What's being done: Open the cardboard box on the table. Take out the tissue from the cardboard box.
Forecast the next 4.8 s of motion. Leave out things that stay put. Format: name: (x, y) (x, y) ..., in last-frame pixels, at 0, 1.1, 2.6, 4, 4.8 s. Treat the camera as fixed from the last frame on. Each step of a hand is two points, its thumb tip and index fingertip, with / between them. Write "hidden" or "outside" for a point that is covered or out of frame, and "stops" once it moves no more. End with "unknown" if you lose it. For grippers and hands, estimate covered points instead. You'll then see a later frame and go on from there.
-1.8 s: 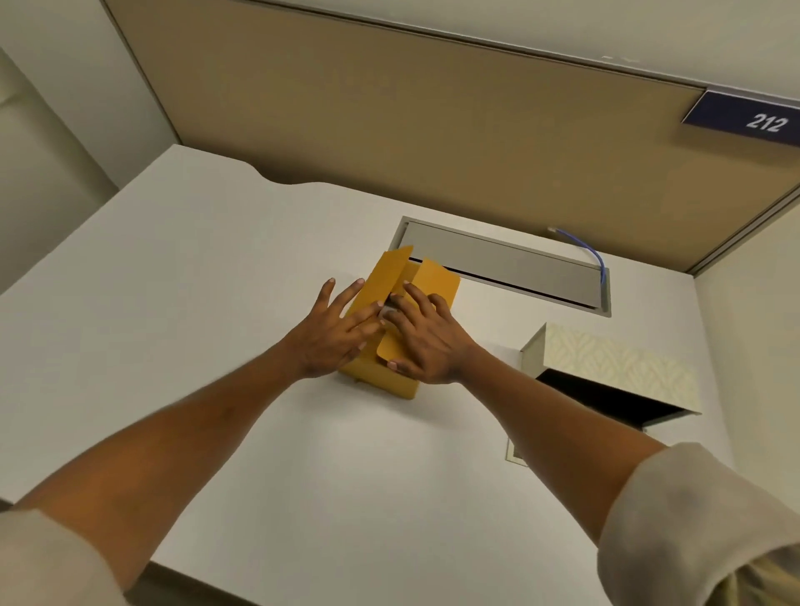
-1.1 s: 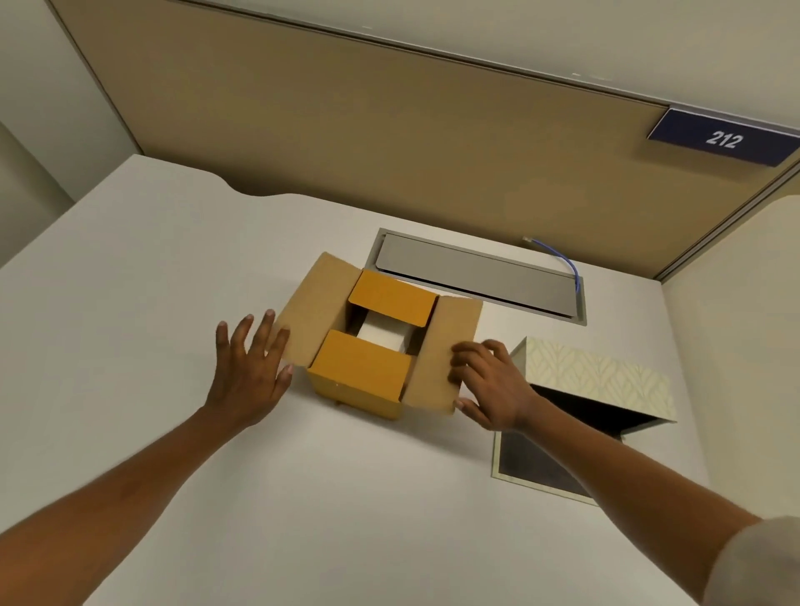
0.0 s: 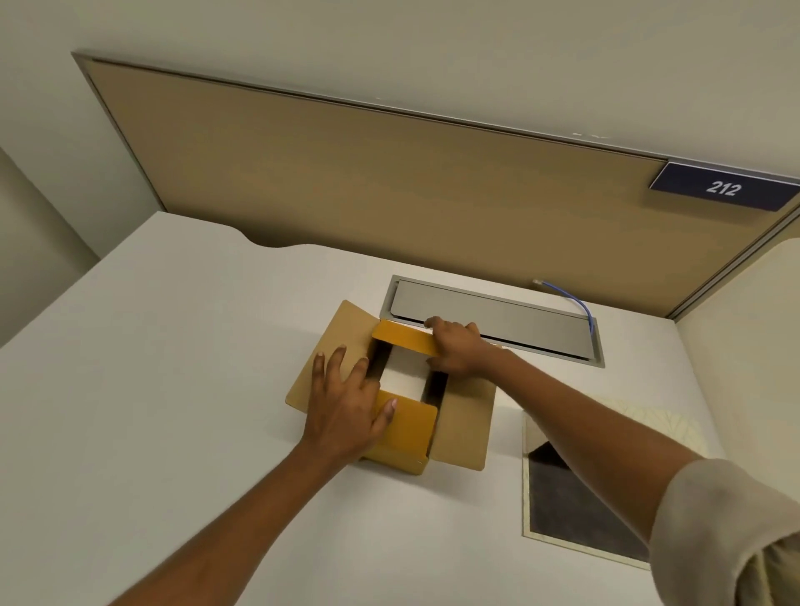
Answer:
stack of white tissues: (405, 374) (405, 374) (401, 403) (410, 404) (414, 391)
left hand: (391, 397)/(368, 396) (370, 442)/(358, 452) (415, 426)/(372, 398) (422, 407)/(396, 387) (393, 379)/(369, 358)
right hand: (426, 360)/(427, 325) (401, 365)/(389, 345) (408, 364)/(397, 358) (419, 375)/(389, 366) (432, 360)/(408, 329)

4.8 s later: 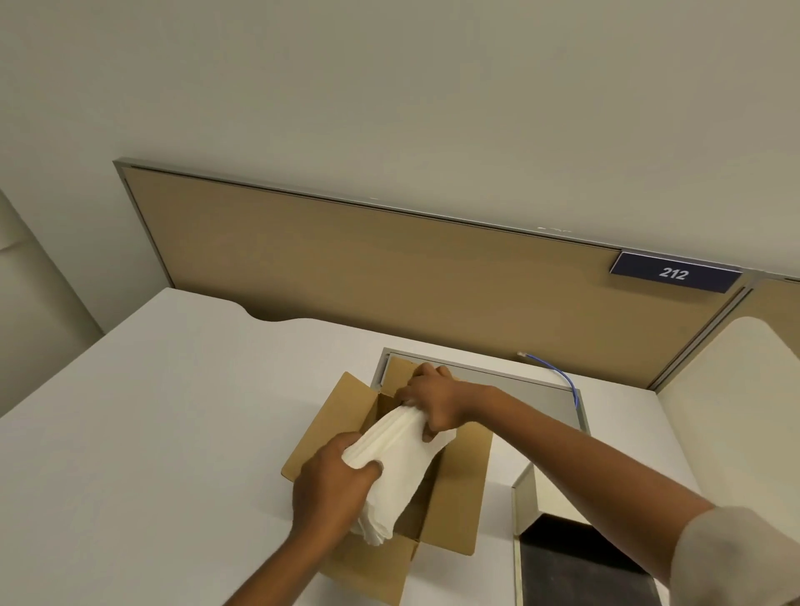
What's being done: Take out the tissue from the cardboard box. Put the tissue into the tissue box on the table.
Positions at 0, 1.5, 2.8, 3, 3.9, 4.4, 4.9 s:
stack of white tissues: (394, 469) (621, 602) (611, 599) (611, 599) (614, 600) (624, 601) (615, 591)
left hand: (378, 456)/(356, 434) outside/(581, 560) outside/(573, 538) outside/(573, 540) outside/(577, 544) outside/(588, 548) outside
right hand: (418, 435)/(395, 403) outside/(635, 583) outside/(622, 551) outside/(617, 549) outside/(618, 555) outside/(627, 566) outside

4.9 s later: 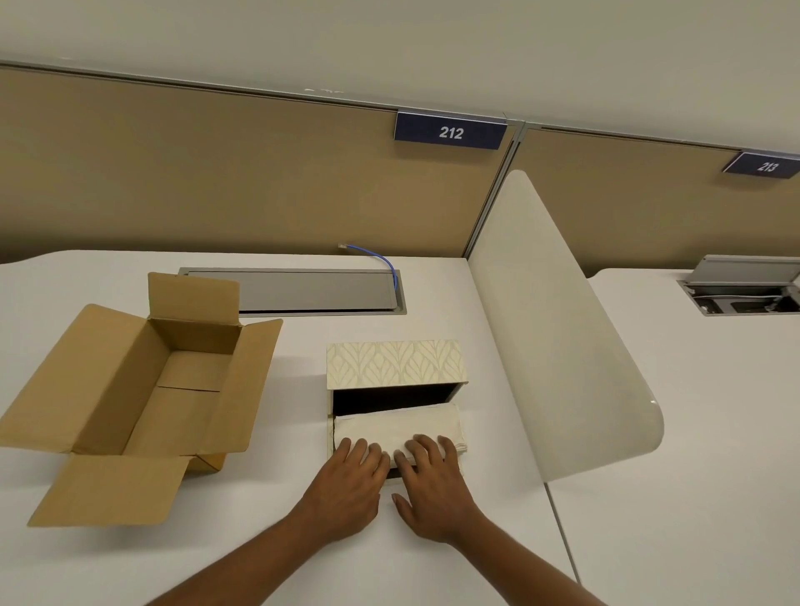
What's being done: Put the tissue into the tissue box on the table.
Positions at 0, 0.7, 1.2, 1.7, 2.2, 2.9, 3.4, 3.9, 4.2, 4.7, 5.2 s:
stack of white tissues: (398, 432) (397, 440) (393, 442) (390, 441) (388, 440) (386, 440) (384, 471) (384, 471) (384, 471) (380, 468) (381, 459)
cream patterned tissue box: (395, 382) (400, 378) (399, 376) (398, 376) (398, 375) (400, 377) (399, 416) (398, 416) (398, 414) (399, 415) (398, 408)
left hand: (371, 501)/(374, 464) (385, 377)/(371, 338) (376, 376)/(372, 342) (377, 375)/(373, 341) (376, 376)/(372, 341) (378, 381)/(374, 344) (375, 477)/(372, 413) (350, 520)/(347, 417) (347, 508)/(348, 419) (362, 499)/(330, 409) (369, 473)/(334, 424)
right hand: (392, 502)/(400, 465) (396, 497)/(401, 464) (407, 469)/(418, 434) (421, 461)/(431, 409) (423, 461)/(430, 412) (402, 476)/(422, 424) (398, 481)/(412, 403) (400, 484)/(412, 407) (400, 477)/(411, 409) (393, 469)/(407, 407) (394, 454)/(405, 385)

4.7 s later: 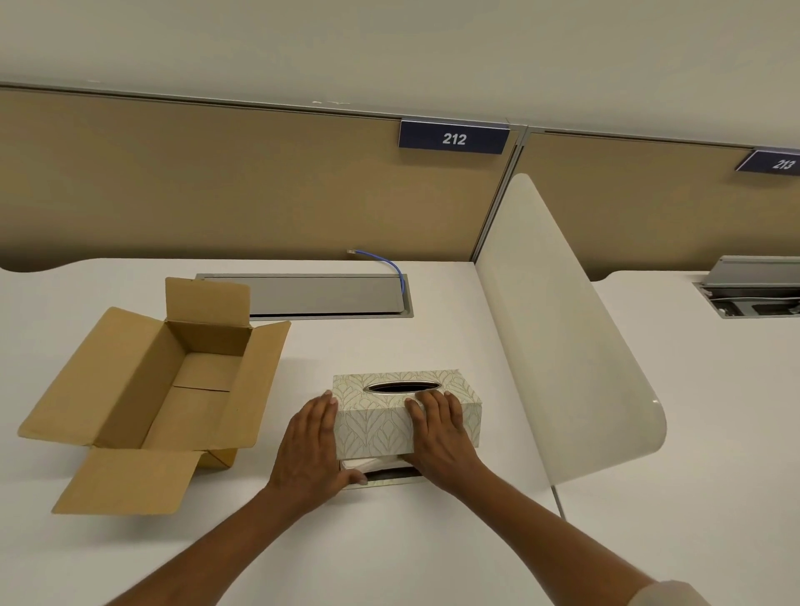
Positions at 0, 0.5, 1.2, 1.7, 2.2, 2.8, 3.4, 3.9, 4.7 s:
stack of white tissues: (381, 465) (383, 456) (402, 446) (409, 445) (411, 444) (410, 442) (411, 449) (394, 462) hidden
cream patterned tissue box: (404, 416) (402, 408) (399, 395) (398, 391) (396, 391) (394, 391) (395, 400) (398, 413) (404, 434)
left hand: (365, 497)/(335, 408) (374, 472)/(340, 423) (400, 480)/(387, 438) (413, 470)/(398, 427) (412, 469)/(403, 427) (416, 467)/(408, 428) (421, 475)/(399, 422) (371, 512)/(373, 468) (391, 472)/(382, 443)
right hand: (397, 468)/(411, 407) (398, 453)/(409, 386) (394, 423)/(404, 358) (394, 420)/(405, 356) (396, 417)/(403, 354) (391, 415)/(397, 354) (392, 433)/(402, 364) (396, 453)/(408, 390) (406, 507)/(416, 452)

